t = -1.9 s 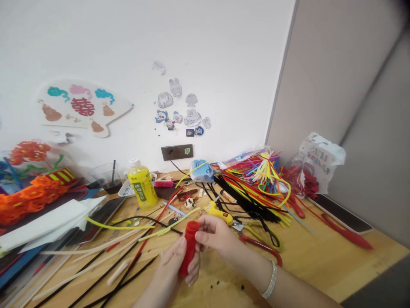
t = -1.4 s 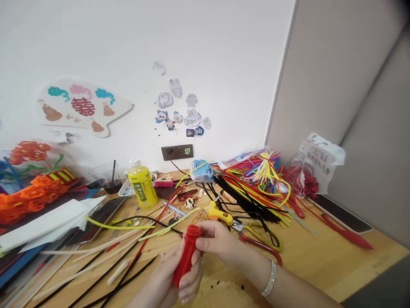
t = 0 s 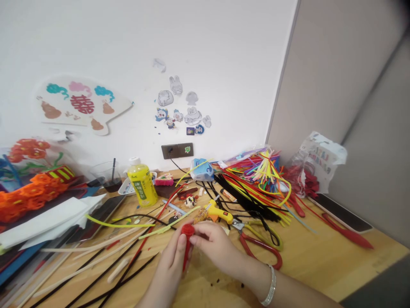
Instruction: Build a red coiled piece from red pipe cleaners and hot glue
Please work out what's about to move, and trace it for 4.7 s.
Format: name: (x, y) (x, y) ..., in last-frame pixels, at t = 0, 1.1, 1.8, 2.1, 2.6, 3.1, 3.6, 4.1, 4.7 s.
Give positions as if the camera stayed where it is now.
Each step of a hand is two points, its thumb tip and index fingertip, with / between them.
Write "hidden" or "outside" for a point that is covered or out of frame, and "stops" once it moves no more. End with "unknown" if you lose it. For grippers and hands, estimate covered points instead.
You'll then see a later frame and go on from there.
red coiled pipe cleaner piece: (187, 240) (186, 243) (196, 240) (196, 237) (192, 242) (187, 233) (188, 232) (185, 230) (190, 237)
left hand: (188, 233)/(194, 226) (190, 231)/(195, 234) (198, 240)/(204, 237) (199, 238)/(204, 238) (200, 240)/(199, 250) (191, 238)/(193, 227) (187, 237)/(191, 231) (187, 235)/(190, 223) (193, 231)/(194, 232)
right hand: (188, 238)/(179, 238) (189, 234)/(188, 231) (194, 247)/(189, 239) (194, 246)/(189, 236) (194, 246)/(190, 241) (188, 236)/(189, 238) (185, 238)/(191, 237) (188, 235)/(194, 239) (190, 234)/(197, 234)

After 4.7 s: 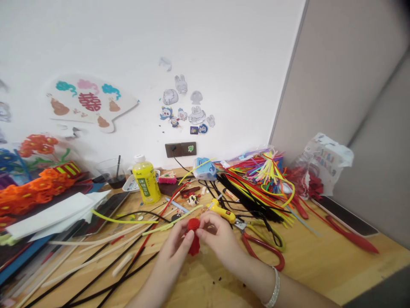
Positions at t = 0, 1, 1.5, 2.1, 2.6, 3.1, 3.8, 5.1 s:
red coiled pipe cleaner piece: (193, 234) (193, 230) (189, 228) (191, 226) (188, 222) (185, 222) (188, 223) (190, 225)
yellow hot glue gun: (218, 210) (218, 210) (218, 210) (215, 207) (218, 195) (214, 195) (211, 197) (213, 194)
left hand: (197, 229)/(197, 229) (194, 235)/(194, 224) (189, 234)/(188, 224) (182, 235)/(182, 221) (180, 231)/(180, 219) stops
right hand: (194, 232)/(200, 232) (199, 230)/(197, 234) (201, 234)/(196, 238) (216, 213)/(221, 206) (221, 204)/(224, 200) (219, 206)/(222, 195) (218, 207)/(220, 196) (221, 204)/(222, 196)

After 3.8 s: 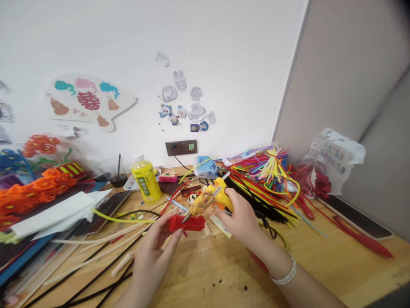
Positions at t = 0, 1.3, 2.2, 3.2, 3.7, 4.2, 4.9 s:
red coiled pipe cleaner piece: (187, 223) (189, 225) (203, 247) (191, 233) (188, 236) (191, 236) (198, 244)
yellow hot glue gun: (211, 197) (212, 194) (238, 186) stops
left hand: (179, 228)/(177, 215) (180, 230)/(177, 217) (193, 249)/(195, 233) (189, 239)/(185, 227) (200, 241)/(194, 232) (201, 241)/(199, 238) (201, 246)/(206, 232)
right hand: (218, 207)/(221, 195) (221, 204)/(222, 196) (208, 233)/(199, 236) (198, 238)/(195, 238) (200, 235)/(197, 245) (203, 232)/(199, 242) (201, 230)/(202, 238)

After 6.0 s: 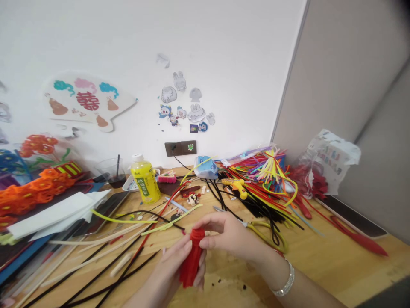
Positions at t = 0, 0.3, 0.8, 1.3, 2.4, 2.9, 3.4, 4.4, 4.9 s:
red coiled pipe cleaner piece: (192, 257) (190, 254) (190, 254) (191, 255) (191, 251) (191, 251) (190, 252) (194, 246) (193, 248)
left hand: (197, 240)/(205, 256) (197, 236)/(201, 256) (197, 235)/(201, 255) (198, 236)/(199, 259) (196, 233)/(201, 251) (195, 233)/(200, 251) (195, 231)/(199, 257) (199, 233)/(200, 249) (196, 232)/(199, 251)
right hand: (196, 248)/(191, 230) (196, 248)/(189, 227) (197, 246)/(188, 228) (198, 245)/(189, 230) (202, 241)/(189, 228) (202, 241)/(189, 228) (201, 241)/(188, 228) (202, 236)/(191, 227) (201, 237)/(190, 229)

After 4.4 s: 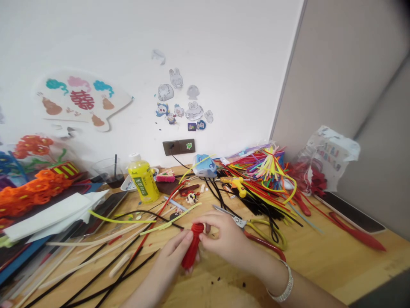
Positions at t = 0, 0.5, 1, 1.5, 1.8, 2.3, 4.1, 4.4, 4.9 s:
red coiled pipe cleaner piece: (192, 246) (192, 247) (189, 246) (188, 247) (187, 247) (187, 249) (159, 215) (148, 213) (152, 217)
red pipe cleaner: (158, 214) (158, 214) (158, 214) (158, 214) (158, 214) (158, 214) (158, 214) (158, 214) (166, 202)
left hand: (197, 232)/(199, 248) (195, 232)/(198, 250) (193, 231)/(195, 245) (193, 231)/(194, 248) (192, 229)/(195, 244) (195, 231)/(194, 248) (172, 212)/(168, 214) (151, 217)/(150, 220) (146, 224)/(150, 224)
right hand: (201, 235)/(190, 227) (200, 237)/(189, 228) (198, 230)/(187, 221) (198, 237)/(184, 222) (195, 249)/(187, 219) (198, 238)/(185, 221) (219, 208)/(215, 213) (211, 220)/(203, 228) (209, 224)/(198, 231)

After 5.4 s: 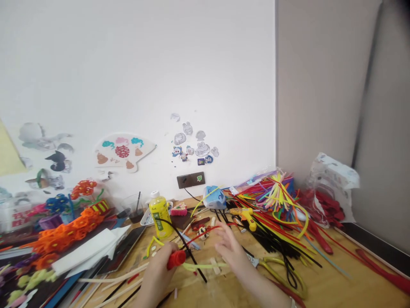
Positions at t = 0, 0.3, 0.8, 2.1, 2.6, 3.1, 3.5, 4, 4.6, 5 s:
red coiled pipe cleaner piece: (176, 259) (180, 262) (175, 249) (196, 276) (197, 278) stops
red pipe cleaner: (195, 239) (206, 237) (234, 242) (199, 259) (197, 261) (198, 261) hidden hidden hidden hidden
left hand: (176, 258)/(178, 259) (181, 259)/(182, 260) (181, 242)/(181, 250) (193, 258)/(205, 279) unknown
right hand: (218, 245)/(216, 225) (230, 219)/(227, 215) (240, 224)/(235, 219) (210, 266)/(210, 280) (209, 268)/(209, 284) (207, 267)/(214, 289) (206, 269)/(219, 289) (207, 271)/(220, 289) (206, 269)/(215, 289) (208, 270)/(207, 266)

